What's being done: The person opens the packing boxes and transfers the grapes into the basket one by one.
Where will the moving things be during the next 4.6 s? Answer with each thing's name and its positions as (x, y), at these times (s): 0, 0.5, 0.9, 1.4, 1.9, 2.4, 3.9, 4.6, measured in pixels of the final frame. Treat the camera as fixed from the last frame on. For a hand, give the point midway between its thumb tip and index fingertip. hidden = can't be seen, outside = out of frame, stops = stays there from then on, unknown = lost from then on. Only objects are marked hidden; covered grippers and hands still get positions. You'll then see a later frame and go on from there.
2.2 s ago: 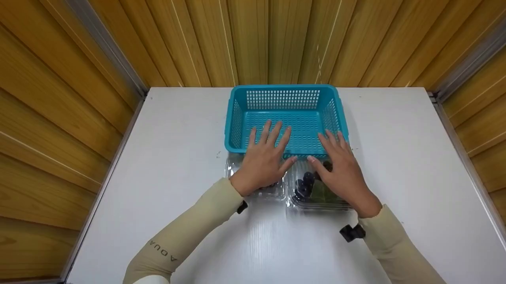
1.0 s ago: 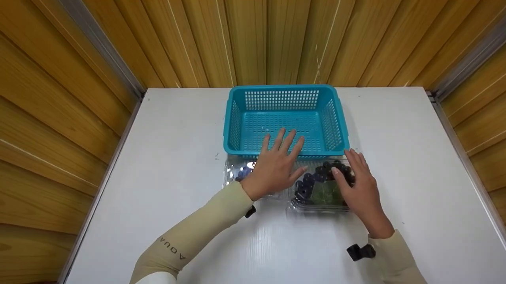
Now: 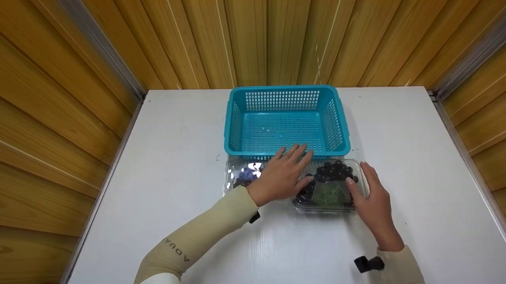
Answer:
left hand: (317, 167) (320, 174) (324, 179) (325, 191) (320, 194) (321, 195) (323, 193) (324, 191)
right hand: (359, 173) (361, 177) (363, 183) (366, 188) (366, 191) (360, 195) (367, 199) (370, 199)

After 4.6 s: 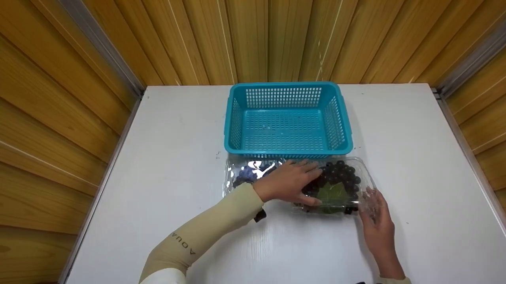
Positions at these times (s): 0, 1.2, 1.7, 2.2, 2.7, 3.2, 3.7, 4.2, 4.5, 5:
left hand: (325, 190) (328, 184) (329, 180) (330, 172) (329, 162) (334, 161) (337, 154) (336, 151) (338, 151) (341, 154)
right hand: (373, 198) (373, 204) (372, 204) (372, 205) (374, 206) (375, 208) (377, 210) stops

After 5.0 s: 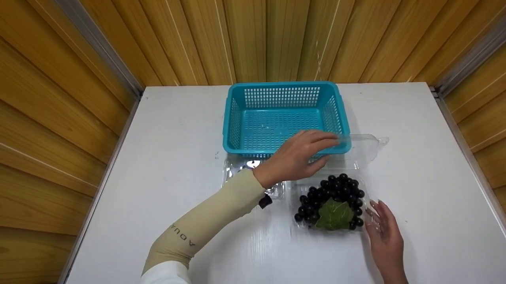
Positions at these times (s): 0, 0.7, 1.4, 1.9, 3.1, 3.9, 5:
left hand: (340, 153) (346, 159) (348, 175) (348, 182) (347, 201) (346, 210) (352, 209)

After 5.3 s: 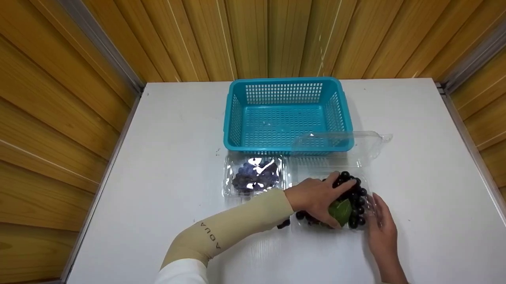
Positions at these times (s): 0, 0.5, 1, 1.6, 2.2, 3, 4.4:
bunch of black grapes with green leaf: (335, 201) (338, 201) (340, 201) (341, 201) (342, 198) (342, 193) (344, 182)
left hand: (354, 207) (353, 206) (350, 205) (350, 200) (348, 198) (351, 196) (351, 187)

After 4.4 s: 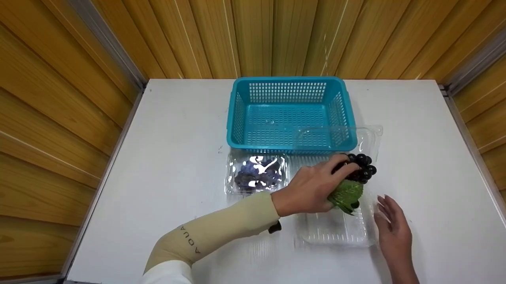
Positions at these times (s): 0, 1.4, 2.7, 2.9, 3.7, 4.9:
bunch of black grapes with green leaf: (346, 181) (344, 172) (338, 158) (336, 155) (325, 143) (302, 127)
left hand: (353, 186) (350, 178) (344, 163) (342, 161) (330, 149) (306, 134)
right hand: (386, 205) (389, 192) (371, 181) (368, 180) (353, 174) (334, 177)

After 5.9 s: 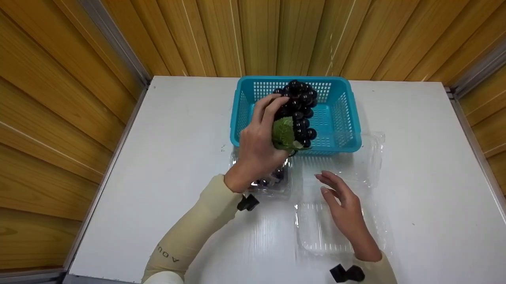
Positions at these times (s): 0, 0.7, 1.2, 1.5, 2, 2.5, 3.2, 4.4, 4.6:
bunch of black grapes with green leaf: (291, 115) (282, 110) (277, 108) stops
left hand: (293, 121) (284, 114) (282, 111) stops
right hand: (326, 181) (316, 185) (311, 187) (309, 187) (304, 187) (301, 186) (298, 186) stops

